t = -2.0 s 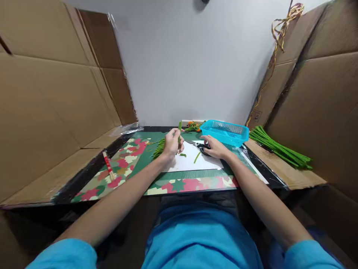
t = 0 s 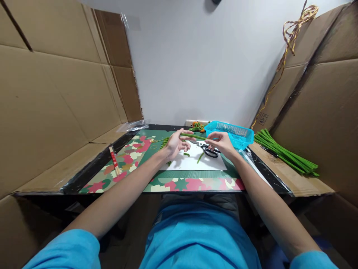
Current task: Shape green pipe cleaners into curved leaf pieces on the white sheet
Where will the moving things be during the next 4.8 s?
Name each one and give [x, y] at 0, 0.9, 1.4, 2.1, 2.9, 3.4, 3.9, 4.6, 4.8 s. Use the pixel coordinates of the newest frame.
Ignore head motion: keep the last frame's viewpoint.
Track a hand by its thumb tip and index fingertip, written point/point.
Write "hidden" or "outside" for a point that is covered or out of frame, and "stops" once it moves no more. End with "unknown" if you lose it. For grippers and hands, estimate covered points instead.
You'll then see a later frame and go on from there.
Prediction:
green pipe cleaner bunch: [197, 138] [199, 144] [211, 136] [204, 137] [200, 140] [199, 139] [200, 137] [199, 140] [199, 140]
left hand: [185, 128]/[192, 133] [195, 133]/[194, 134] [191, 130]/[203, 141] [193, 132]/[198, 135] [201, 136]/[198, 141] [198, 136]/[196, 140] [196, 136]/[195, 140] [201, 136]/[196, 141] [201, 136]/[196, 142]
right hand: [205, 141]/[207, 140] [200, 147]/[200, 151] [207, 137]/[207, 137] [204, 138]/[204, 138] [202, 139]/[203, 146] [201, 142]/[201, 136] [204, 138]/[204, 137] [200, 144]/[198, 146] [203, 144]/[198, 144]

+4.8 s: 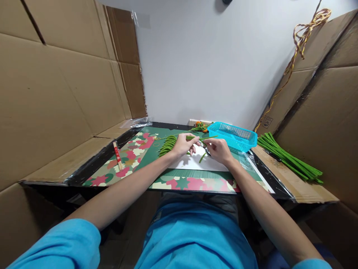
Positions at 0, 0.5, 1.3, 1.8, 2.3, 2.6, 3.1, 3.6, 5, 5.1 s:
right hand: [206, 144]/[201, 144] [204, 145]/[203, 144] [205, 142]/[204, 141] [205, 142]/[203, 142] [204, 143]/[201, 143] [204, 142]/[200, 142] [203, 137]/[205, 143] [206, 139]/[203, 139] [204, 136]/[206, 141] [203, 137]/[206, 141]

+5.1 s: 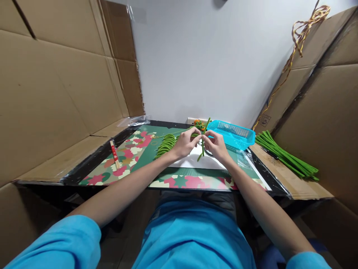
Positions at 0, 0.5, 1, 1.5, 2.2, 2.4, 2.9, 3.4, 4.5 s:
green pipe cleaner bunch: [203, 137] [207, 136] [209, 139] [208, 134] [198, 142] [198, 143] [198, 141] [199, 140] [205, 143]
left hand: [203, 136]/[201, 138] [202, 136]/[197, 143] [204, 137]/[198, 142] [207, 145]/[201, 140] [200, 134]/[196, 137] [201, 135]/[199, 139] [202, 136]/[196, 142] [205, 146]/[198, 151] [206, 148]/[204, 151]
right hand: [201, 136]/[204, 140] [203, 136]/[208, 142] [206, 135]/[208, 143] [210, 133]/[208, 135] [199, 147]/[200, 150] [198, 149]/[199, 151] [200, 144]/[202, 141] [200, 142]/[201, 142] [206, 136]/[207, 140]

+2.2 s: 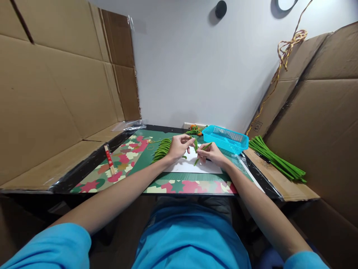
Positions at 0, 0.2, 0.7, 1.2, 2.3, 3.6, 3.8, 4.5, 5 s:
left hand: [198, 139]/[194, 142] [199, 140]/[197, 144] [200, 141]/[194, 147] [203, 151]/[196, 156] [204, 153]/[202, 156] [205, 145]/[202, 149] stops
right hand: [197, 152]/[198, 154] [196, 154]/[197, 156] [199, 149]/[200, 146] [198, 147]/[199, 146] [203, 141]/[205, 144] [202, 142]/[204, 140] [202, 144]/[203, 142] [201, 146]/[201, 146] [199, 146]/[200, 147]

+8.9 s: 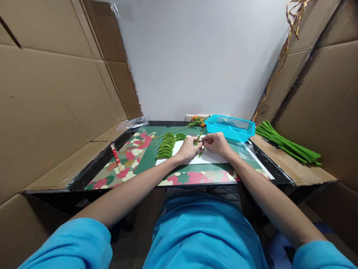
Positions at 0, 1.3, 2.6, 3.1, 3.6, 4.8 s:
left hand: [204, 143]/[203, 147] [204, 138]/[201, 141] [203, 139]/[199, 141] [205, 144]/[199, 145] [203, 139]/[200, 141] [204, 143]/[200, 144]
right hand: [205, 143]/[202, 143] [205, 137]/[199, 136] [201, 137]/[202, 138] [202, 139]/[201, 141] [201, 137]/[202, 139] [199, 139]/[203, 142]

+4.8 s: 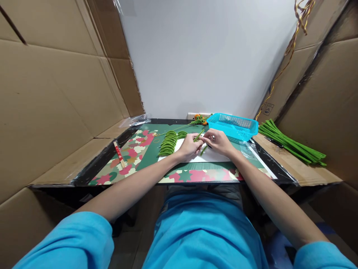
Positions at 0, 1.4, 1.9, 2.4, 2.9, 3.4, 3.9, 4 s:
left hand: [206, 141]/[202, 142] [204, 140]/[201, 143] [206, 135]/[203, 139] [205, 135]/[202, 137] [209, 137]/[206, 139] [208, 137]/[206, 138] [202, 135]/[199, 138] [202, 135]/[200, 138]
right hand: [201, 137]/[205, 140] [202, 137]/[205, 141] [205, 134]/[203, 135] [203, 135]/[204, 138] [203, 131]/[208, 141] [203, 131]/[208, 139] [203, 136]/[200, 134] [204, 136]/[201, 134]

